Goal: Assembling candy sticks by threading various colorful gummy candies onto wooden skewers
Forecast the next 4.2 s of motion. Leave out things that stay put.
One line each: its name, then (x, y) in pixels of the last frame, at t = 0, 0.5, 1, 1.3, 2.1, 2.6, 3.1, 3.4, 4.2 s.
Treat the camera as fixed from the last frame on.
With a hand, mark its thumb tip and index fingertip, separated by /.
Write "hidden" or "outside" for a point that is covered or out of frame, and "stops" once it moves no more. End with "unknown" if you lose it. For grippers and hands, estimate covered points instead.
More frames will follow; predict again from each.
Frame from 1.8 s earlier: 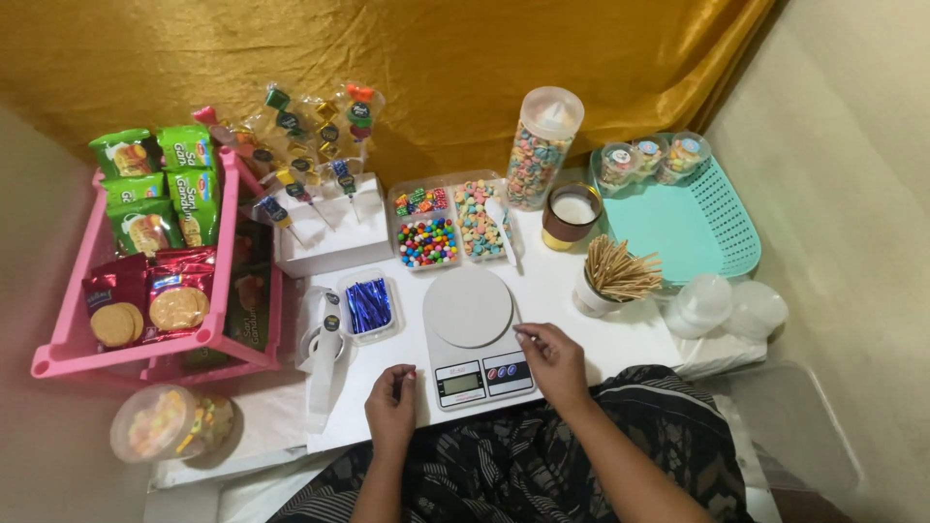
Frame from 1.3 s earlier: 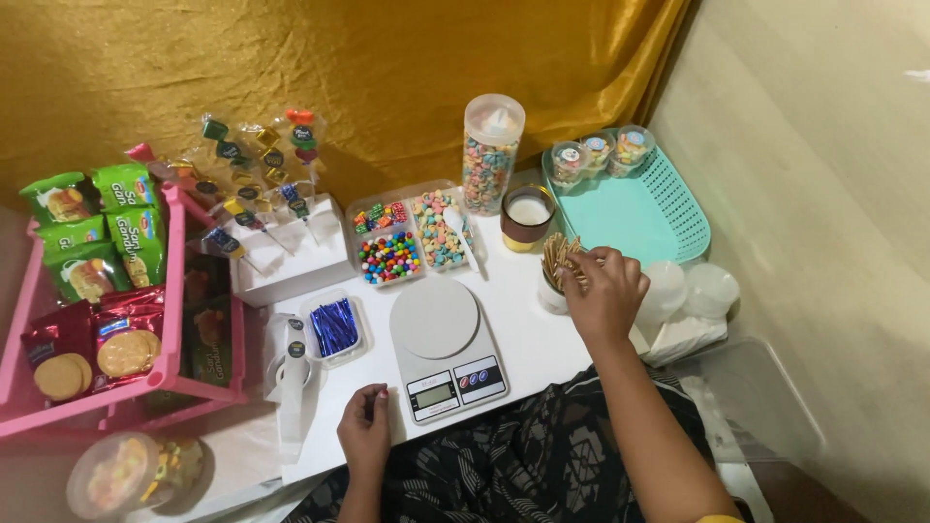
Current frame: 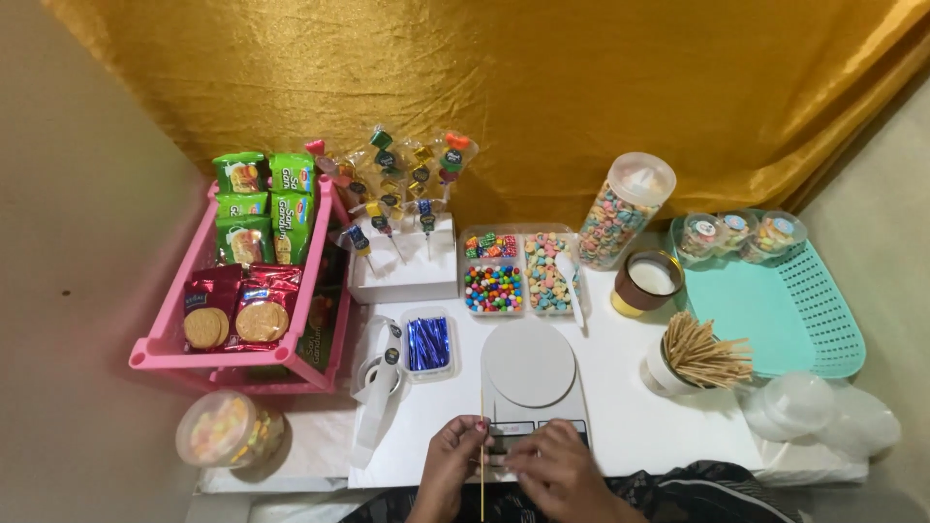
wooden skewer: (482, 465) (478, 401) (478, 402) (477, 400) (499, 453) (516, 474) stops
green gummy candy: hidden hidden hidden hidden (526, 401) (530, 432) (533, 441) (532, 446) (522, 453)
left hand: (483, 427)/(489, 427) (479, 412)/(481, 407) (477, 413)/(479, 409) (477, 411)/(479, 405) (503, 456)/(507, 451) (514, 486)/(519, 479) (515, 494)/(519, 487) stops
right hand: (522, 472)/(508, 469) (502, 257)/(497, 250) (497, 245)/(486, 239) (486, 238)/(485, 232) (531, 418)/(528, 396) (539, 441)/(530, 420) (542, 443)/(528, 427) (539, 446)/(526, 432) (532, 454)/(524, 423)

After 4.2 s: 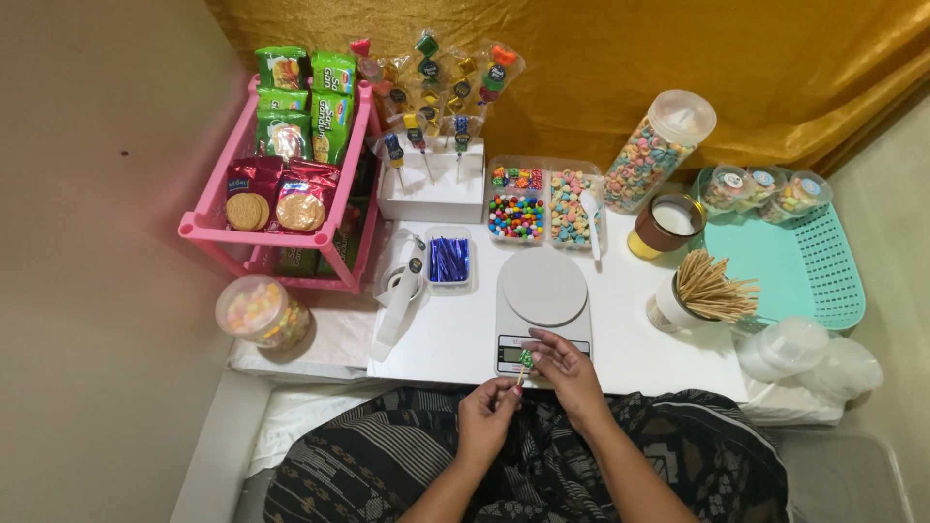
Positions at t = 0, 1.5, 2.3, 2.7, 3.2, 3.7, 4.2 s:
wooden skewer: (519, 382) (516, 375) (509, 374) (504, 374) (498, 346) (499, 349) (502, 353)
green gummy candy: (526, 357) (517, 366) (509, 371) (506, 364) (500, 340) (501, 345) (504, 347)
left hand: (517, 393)/(518, 384) (515, 391)/(520, 385) (508, 387)/(514, 380) (505, 376)/(511, 373) (497, 352)/(505, 350) (498, 355)/(505, 352) (500, 359)/(506, 358)
right hand: (536, 358)/(531, 333) (523, 372)/(518, 366) (514, 378)/(510, 373) (511, 370)/(505, 363) (535, 195)/(532, 196) (539, 157)/(534, 158) (530, 171)/(528, 167)

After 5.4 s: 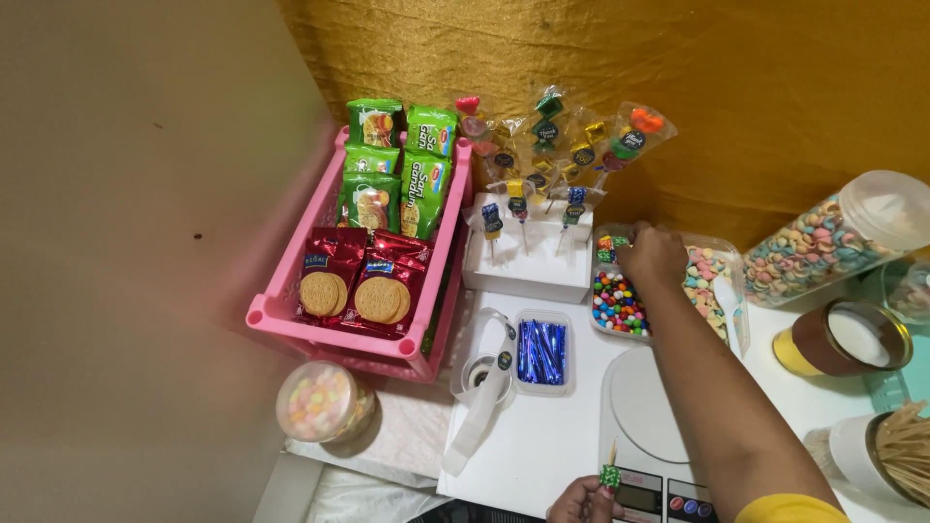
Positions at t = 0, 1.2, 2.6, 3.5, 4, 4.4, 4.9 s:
wooden skewer: (609, 481) outside outside stops
green gummy candy: (610, 477) outside outside outside outside outside outside
yellow gummy candy: hidden (697, 514) outside outside outside outside outside
left hand: (601, 490)/(610, 488) outside outside outside outside outside outside
right hand: (628, 253)/(635, 244) (712, 519)/(694, 490) outside outside outside outside outside

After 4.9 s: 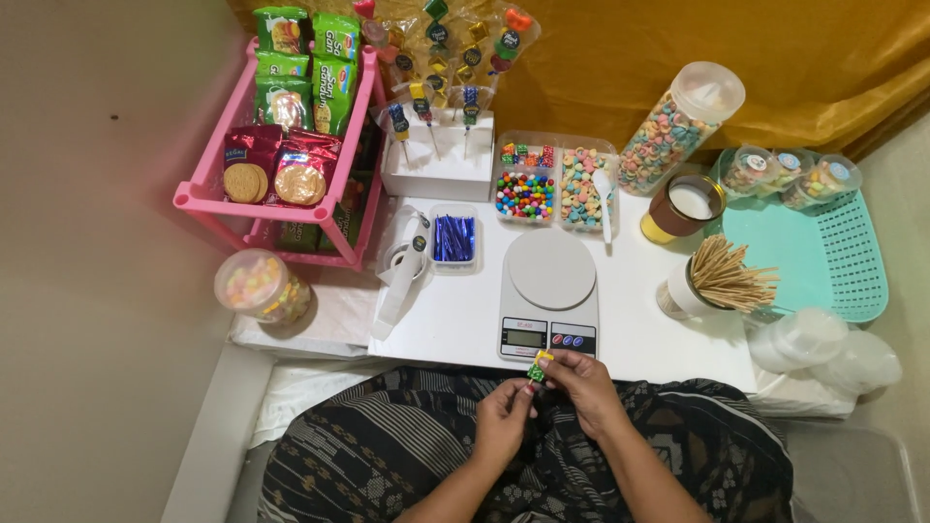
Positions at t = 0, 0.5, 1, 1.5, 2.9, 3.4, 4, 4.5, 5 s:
wooden skewer: (532, 384) (530, 384) (515, 358) (511, 349) (518, 359) (528, 387) stops
green gummy candy: (536, 373) (532, 376) (517, 350) (512, 342) (523, 352) (532, 379) stops
yellow gummy candy: (543, 357) (539, 362) (520, 336) (516, 330) (527, 338) (538, 366) stops
orange gummy candy: hidden hidden hidden hidden (549, 298) (557, 339) (549, 346) (541, 352) (540, 353)
left hand: (530, 392)/(538, 388) (527, 386)/(537, 385) (513, 360)/(526, 361) (504, 351)/(519, 349) (517, 362)/(528, 361) (524, 391)/(534, 388) stops
right hand: (543, 365)/(538, 359) (538, 369)/(533, 363) (543, 316)/(541, 296) (547, 156)/(544, 153) (560, 297)/(551, 286) (567, 337)/(557, 328) (559, 344)/(551, 335) (548, 354)/(543, 343) (542, 359)/(537, 350)

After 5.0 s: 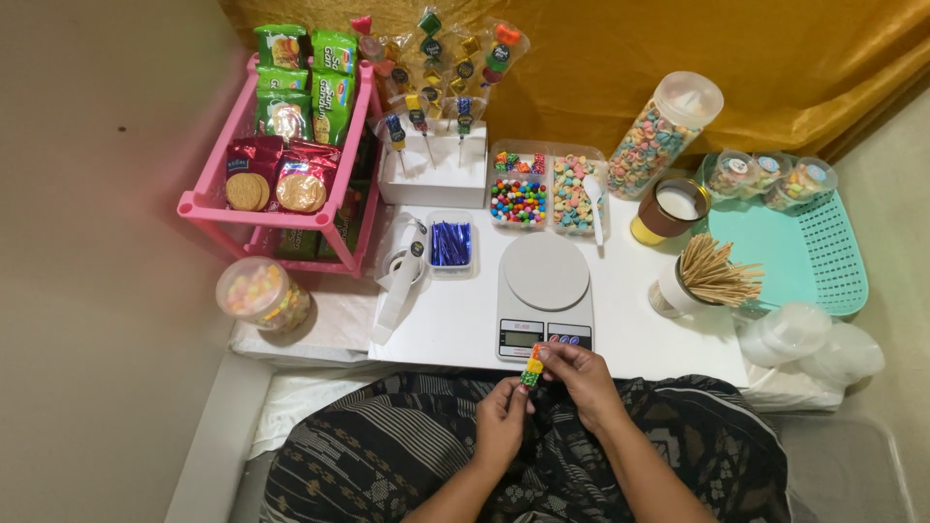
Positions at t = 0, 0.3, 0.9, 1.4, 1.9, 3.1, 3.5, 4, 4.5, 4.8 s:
right hand: (541, 357)/(536, 349) (540, 357)/(533, 351) (540, 358)/(534, 351) (538, 359)/(533, 350) (536, 356)/(533, 346) (523, 364)/(525, 344) (520, 376)/(524, 340) (525, 361)/(521, 340) stops

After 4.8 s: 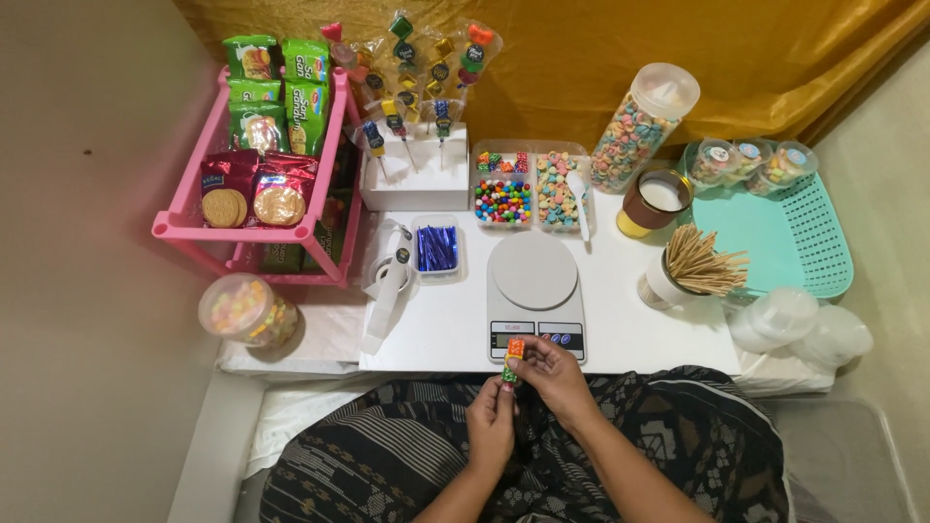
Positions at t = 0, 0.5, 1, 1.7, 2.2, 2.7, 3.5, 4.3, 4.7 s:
orange gummy candy: (516, 347) (511, 345) (507, 341) (504, 338) stops
small clear plastic bag: hidden hidden hidden hidden (671, 170) (602, 242) (544, 255) (544, 266) (544, 266)
right hand: (511, 369)/(511, 343) (540, 320)/(537, 302) (662, 187)/(666, 190) (661, 196)/(674, 205) (677, 164)/(692, 169) (606, 221)/(595, 208) (535, 259)/(524, 241) (525, 304)/(532, 299) (523, 314)/(528, 300)

